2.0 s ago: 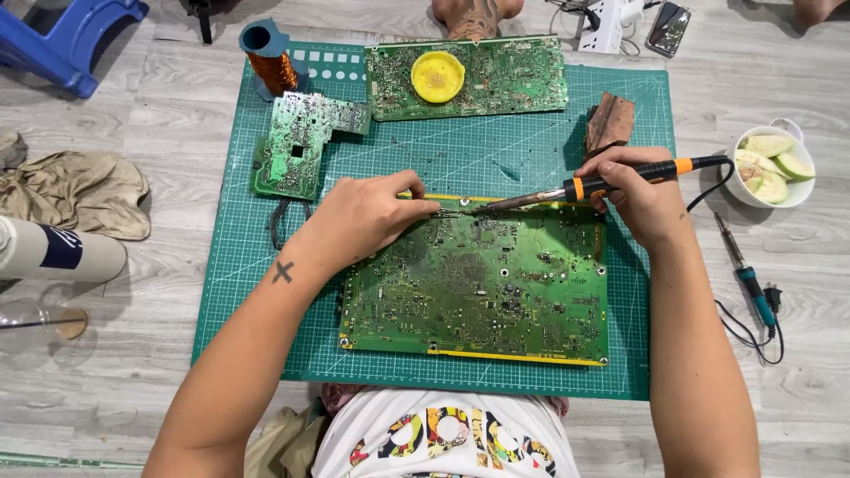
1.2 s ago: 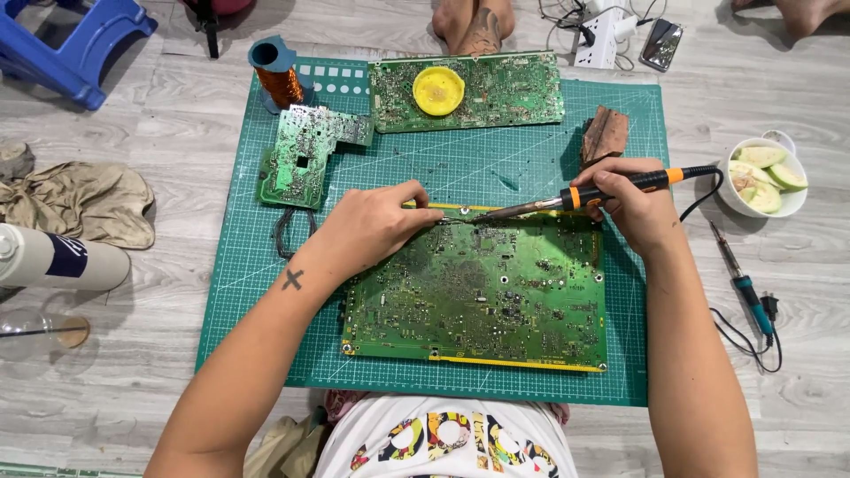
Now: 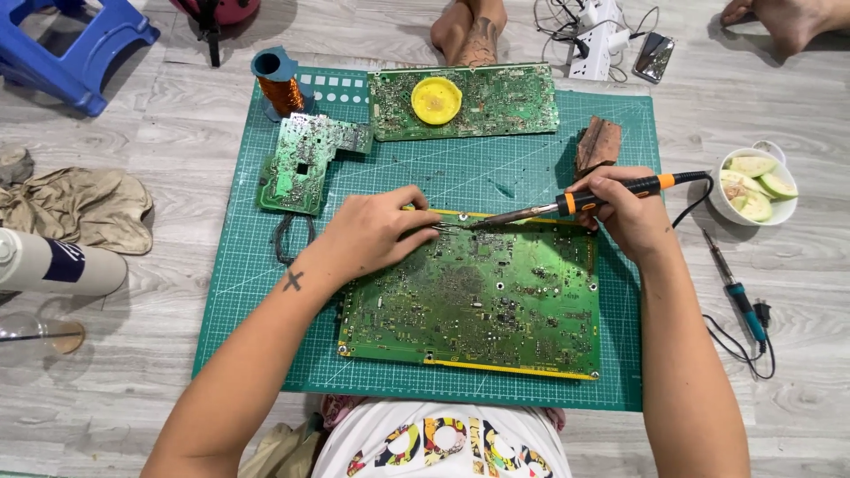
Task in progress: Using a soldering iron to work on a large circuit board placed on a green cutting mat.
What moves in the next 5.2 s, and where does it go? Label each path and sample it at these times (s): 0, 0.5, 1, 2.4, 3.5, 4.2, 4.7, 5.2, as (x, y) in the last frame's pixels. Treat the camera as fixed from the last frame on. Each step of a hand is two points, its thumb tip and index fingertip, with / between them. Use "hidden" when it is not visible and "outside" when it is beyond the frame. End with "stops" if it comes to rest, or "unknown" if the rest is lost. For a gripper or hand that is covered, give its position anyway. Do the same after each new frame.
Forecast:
black and orange soldering iron: (576, 200) (577, 201) (578, 201) (556, 194) stops
thin metal tweezers: (442, 226) (445, 223) (446, 225) (404, 173) (192, 290) (198, 295) (201, 293) (206, 283)
left hand: (432, 228)/(432, 221) (432, 225)/(433, 223) (432, 224)/(435, 225) (395, 178)/(400, 169) (220, 304)/(204, 319) (227, 310)/(208, 321) (225, 310)/(211, 318) (229, 304)/(215, 313)
right hand: (594, 180)/(575, 189) (594, 179)/(575, 188) (596, 180)/(576, 188) (613, 223)/(600, 210) (658, 330)/(664, 305) (662, 335)/(672, 302) (657, 335)/(675, 292) (653, 334)/(697, 281)

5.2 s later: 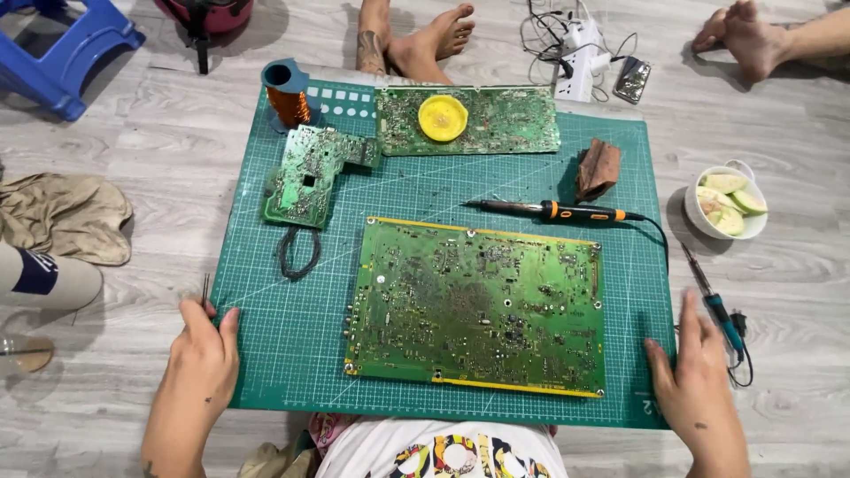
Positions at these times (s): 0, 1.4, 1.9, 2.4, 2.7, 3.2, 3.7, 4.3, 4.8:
black and orange soldering iron: (559, 211) (558, 205) (567, 190) (616, 168) (612, 183) (589, 216) (583, 226) (572, 227) (573, 225)
thin metal tweezers: (206, 292) (450, 219) (439, 215) (444, 220) (429, 222) (444, 222) (439, 230) stops
left hand: (229, 314)/(213, 323) (441, 210)/(445, 193) (429, 209)/(423, 211) (427, 224)/(427, 219) (420, 206)/(423, 212) (432, 214)/(426, 217) (428, 225)/(421, 224) (425, 233)/(422, 230) (426, 231)/(422, 229)
right hand: (648, 348)/(689, 297) (599, 218)/(587, 197) (600, 205)/(599, 186) (658, 163)/(687, 167) (657, 165)/(682, 176) (615, 197)/(594, 199) (606, 204)/(584, 209) (598, 207)/(571, 208) (599, 206)/(572, 205)

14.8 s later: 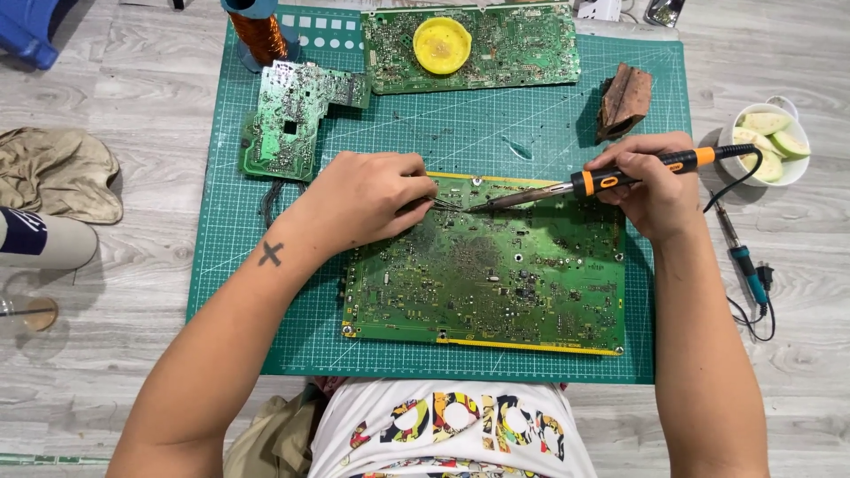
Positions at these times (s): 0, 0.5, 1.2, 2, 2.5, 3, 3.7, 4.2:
black and orange soldering iron: (592, 181) (591, 182) (590, 182) (593, 183) (590, 183) (594, 181) (593, 184) (608, 172)
thin metal tweezers: (444, 203) (442, 204) (441, 205) (438, 202) (436, 198) (434, 201) (434, 191) (426, 168)
left hand: (423, 195)/(421, 193) (421, 196)/(419, 193) (420, 195)/(415, 194) (417, 195)/(415, 194) (416, 192)/(414, 189) (415, 191)/(409, 192) (415, 185)/(410, 184) (413, 167)/(409, 161)
right hand: (627, 163)/(599, 162) (626, 166)/(599, 166) (624, 165)/(597, 165) (627, 167)/(599, 167) (624, 167)/(597, 167) (627, 166)/(600, 163) (625, 169)/(600, 166) (643, 153)/(618, 153)

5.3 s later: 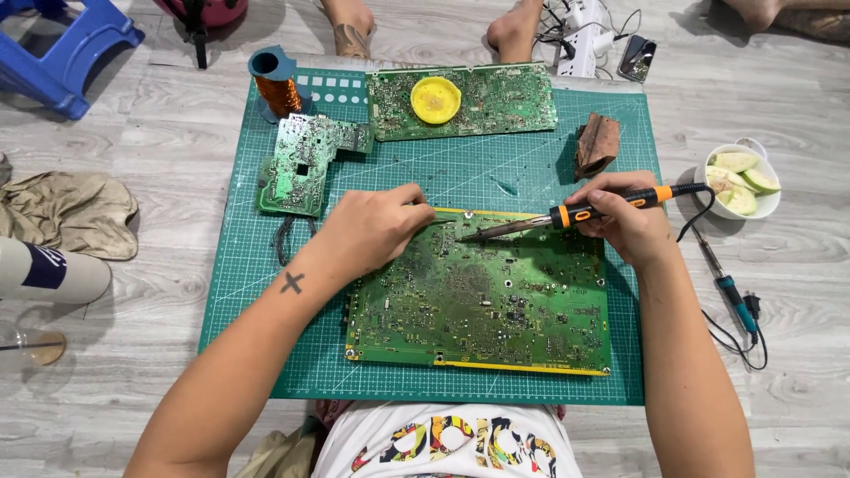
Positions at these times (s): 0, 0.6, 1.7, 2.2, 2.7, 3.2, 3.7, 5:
black and orange soldering iron: (571, 215) (581, 214) (597, 204) (575, 212) stops
thin metal tweezers: (438, 220) (444, 214) (439, 210) (432, 225) (432, 237) (432, 238) (434, 239) (439, 242)
left hand: (426, 215)/(420, 220) (423, 216)/(430, 209) (419, 208)/(425, 204) (415, 223)/(417, 218) (417, 234)/(417, 234) stops
right hand: (593, 195)/(574, 201) (609, 199)/(587, 199) (622, 184)/(613, 188) (601, 197)/(582, 198) (594, 198)/(577, 201) (590, 200)/(572, 205) (596, 200)/(580, 205) (601, 204)/(579, 202)

